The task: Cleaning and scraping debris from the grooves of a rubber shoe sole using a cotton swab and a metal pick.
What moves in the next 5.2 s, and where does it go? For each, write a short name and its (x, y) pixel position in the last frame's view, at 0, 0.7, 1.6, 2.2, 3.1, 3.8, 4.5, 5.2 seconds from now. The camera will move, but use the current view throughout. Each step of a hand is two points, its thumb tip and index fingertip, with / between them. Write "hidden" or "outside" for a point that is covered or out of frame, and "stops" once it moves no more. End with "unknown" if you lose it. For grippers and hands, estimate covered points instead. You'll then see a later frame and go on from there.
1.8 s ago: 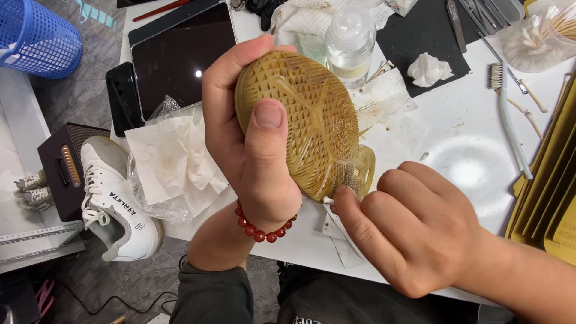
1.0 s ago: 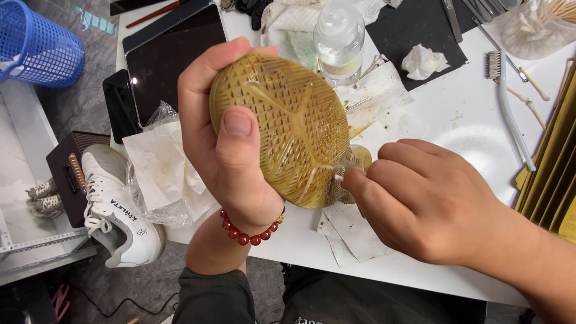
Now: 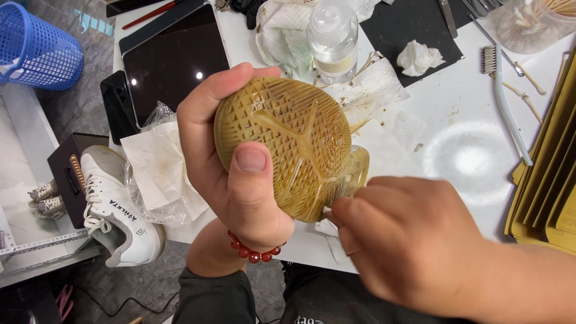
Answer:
tan rubber shoe sole: (292, 147) (288, 136) (295, 151) (291, 141) (287, 144) (285, 144) (288, 140) (299, 143)
cotton swab: (328, 212) (334, 192) (328, 206) (344, 194) (331, 212) (357, 171) (325, 201) (338, 202)
left hand: (249, 148)/(240, 87) (221, 122)/(233, 66) (242, 156)/(240, 92) (229, 138)/(238, 82) (236, 157)/(235, 87) (223, 137)/(233, 83) (216, 120)/(237, 79) (236, 131)/(249, 85)
right hand: (343, 228)/(341, 210) (345, 205)/(345, 180) (348, 224)/(336, 206) (359, 206)/(355, 204) (353, 215)/(358, 225) (367, 177)/(369, 164) (351, 213)/(340, 188) (362, 216)/(357, 199)

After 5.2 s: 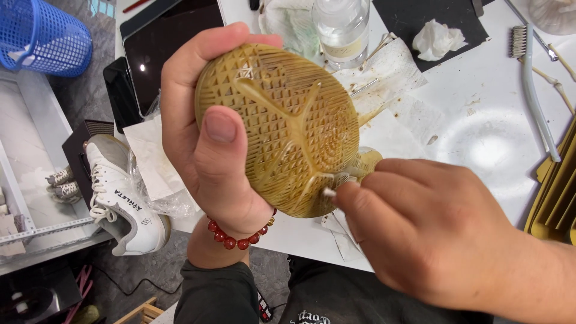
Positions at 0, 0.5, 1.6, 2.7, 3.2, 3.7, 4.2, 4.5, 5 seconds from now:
tan rubber shoe sole: (286, 130) (288, 134) (290, 148) (289, 160) (291, 159) (298, 158) (298, 131) (289, 128) (289, 145)
cotton swab: (331, 193) (336, 165) (337, 191) (336, 194) (334, 191) (336, 189) (357, 162) (358, 160) (339, 188)
left hand: (214, 115)/(235, 68) (209, 119)/(235, 66) (238, 148)/(239, 90) (252, 161)/(248, 93) (249, 154)/(244, 89) (249, 151)/(250, 82) (219, 103)/(235, 40) (208, 100)/(236, 45) (225, 138)/(239, 67)
right hand: (357, 209)/(351, 190) (368, 190)/(349, 153) (357, 208)/(355, 191) (346, 208)/(348, 210) (363, 214)/(350, 195) (360, 211)/(360, 201) (365, 177)/(364, 167) (372, 177)/(353, 146) (364, 198)/(352, 180)

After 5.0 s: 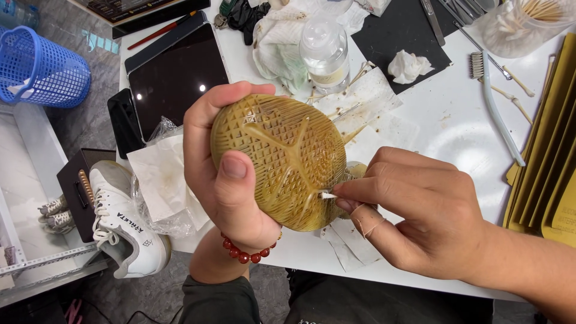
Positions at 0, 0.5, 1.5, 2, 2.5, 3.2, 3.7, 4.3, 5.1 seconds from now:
tan rubber shoe sole: (285, 160) (292, 160) (284, 151) (285, 155) (282, 153) (288, 164) (298, 166) (292, 161) (289, 157)
cotton swab: (331, 196) (329, 196) (324, 187) (351, 168) (330, 191) (328, 200) (338, 199) (343, 197) (333, 199)
left hand: (233, 156)/(240, 97) (247, 158)/(246, 102) (226, 139)/(233, 89) (229, 140)/(236, 92) (215, 137)/(234, 90) (234, 162)/(241, 106) (254, 167)/(250, 109) (242, 167)/(243, 113) (239, 171)/(248, 115)
right hand: (354, 204)/(342, 188) (345, 200)/(337, 192) (339, 197)/(335, 183) (364, 171)/(364, 160) (342, 201)/(338, 192) (344, 211)/(339, 205) (358, 224)/(348, 202) (346, 203)/(347, 209) (346, 210)/(344, 197)

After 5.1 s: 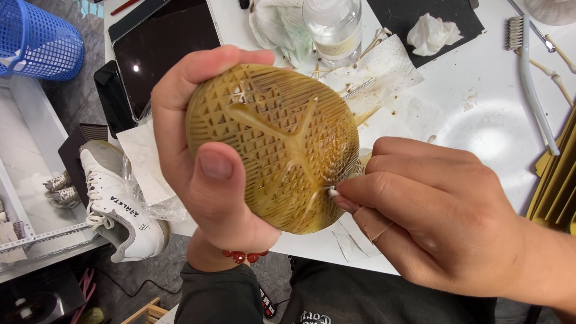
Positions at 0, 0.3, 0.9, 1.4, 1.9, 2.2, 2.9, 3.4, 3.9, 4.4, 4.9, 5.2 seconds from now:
tan rubber shoe sole: (281, 146) (290, 152) (279, 127) (278, 138) (285, 139) (288, 143) (290, 135) (292, 141) (303, 147) (310, 139) (312, 143) (318, 138)
cotton swab: (334, 193) (339, 197) (366, 158) (342, 191) (320, 205) (327, 203) (332, 196) (330, 199) (356, 195) (344, 196) (349, 193) (354, 198)
left hand: (216, 167)/(232, 95) (237, 163)/(240, 71) (200, 125)/(234, 65) (204, 126)/(241, 59) (235, 126)/(251, 64) (235, 140)/(239, 73) (231, 121)/(233, 62) (234, 125)/(236, 68) (241, 141)/(238, 69) (256, 121)/(250, 62) (269, 141)/(254, 66) (275, 124)/(267, 60)
right hand: (349, 205)/(347, 190) (362, 210)/(357, 201) (382, 174)/(383, 166) (354, 199)/(343, 178) (331, 202)/(333, 197) (347, 216)/(342, 203) (360, 198)/(349, 188) (363, 210)/(351, 193) (352, 210)/(355, 215) (395, 212)/(375, 179) (367, 199)/(367, 202) (369, 221)/(369, 196)

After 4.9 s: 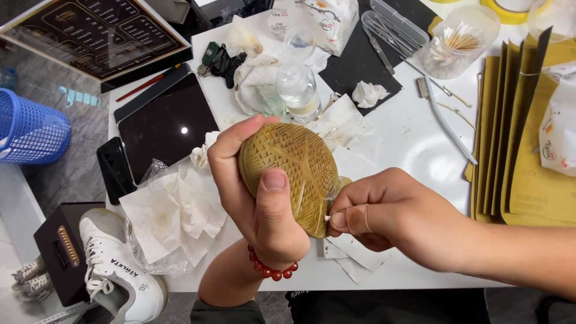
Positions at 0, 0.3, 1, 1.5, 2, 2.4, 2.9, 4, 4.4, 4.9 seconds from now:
cotton swab: (329, 218) (332, 216) (325, 216) (330, 214) (326, 227) (329, 210) (329, 217) (324, 221) (323, 226) (338, 207)
left hand: (271, 174)/(256, 130) (273, 164)/(263, 126) (261, 165)/(253, 122) (263, 168)/(249, 126) (266, 179)/(254, 132) (247, 157)/(249, 117) (261, 161)/(254, 120) (235, 168)/(237, 127) (246, 175)/(244, 133) (257, 174)/(255, 127)
right hand: (343, 220)/(344, 224) (345, 233)/(342, 212) (337, 220)/(340, 228) (339, 217)/(341, 205) (337, 228)/(343, 238) (341, 216)/(351, 231) (345, 231)/(340, 224) (337, 234)/(333, 214) (341, 246)/(332, 221) (354, 222)/(349, 209)

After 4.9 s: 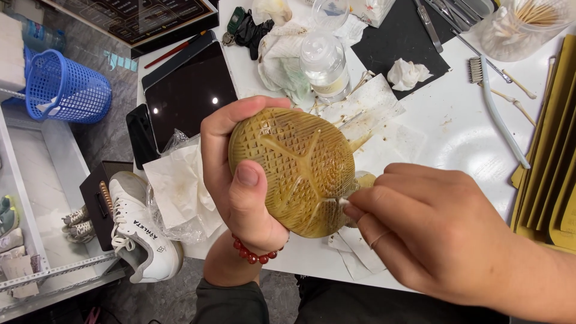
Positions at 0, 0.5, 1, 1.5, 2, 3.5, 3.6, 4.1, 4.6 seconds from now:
tan rubber shoe sole: (297, 171) (298, 167) (295, 156) (287, 166) (282, 170) stops
cotton swab: (345, 202) (327, 215) (326, 198) (331, 192) (347, 192) (313, 218) (313, 219) (304, 225) (307, 221)
left hand: (248, 165)/(256, 110) (246, 160)/(256, 108) (249, 148)/(247, 102) (227, 150)/(245, 105) (226, 149)/(249, 105) (240, 153)/(261, 110) (242, 156)/(261, 112) stops
right hand: (362, 220)/(357, 206) (344, 232)/(338, 212) (343, 211)/(341, 205) (344, 205)/(339, 196) (359, 194)/(348, 208) (334, 228)/(325, 215) (331, 228)/(319, 207) (321, 232)/(309, 217) (317, 224)/(310, 211)

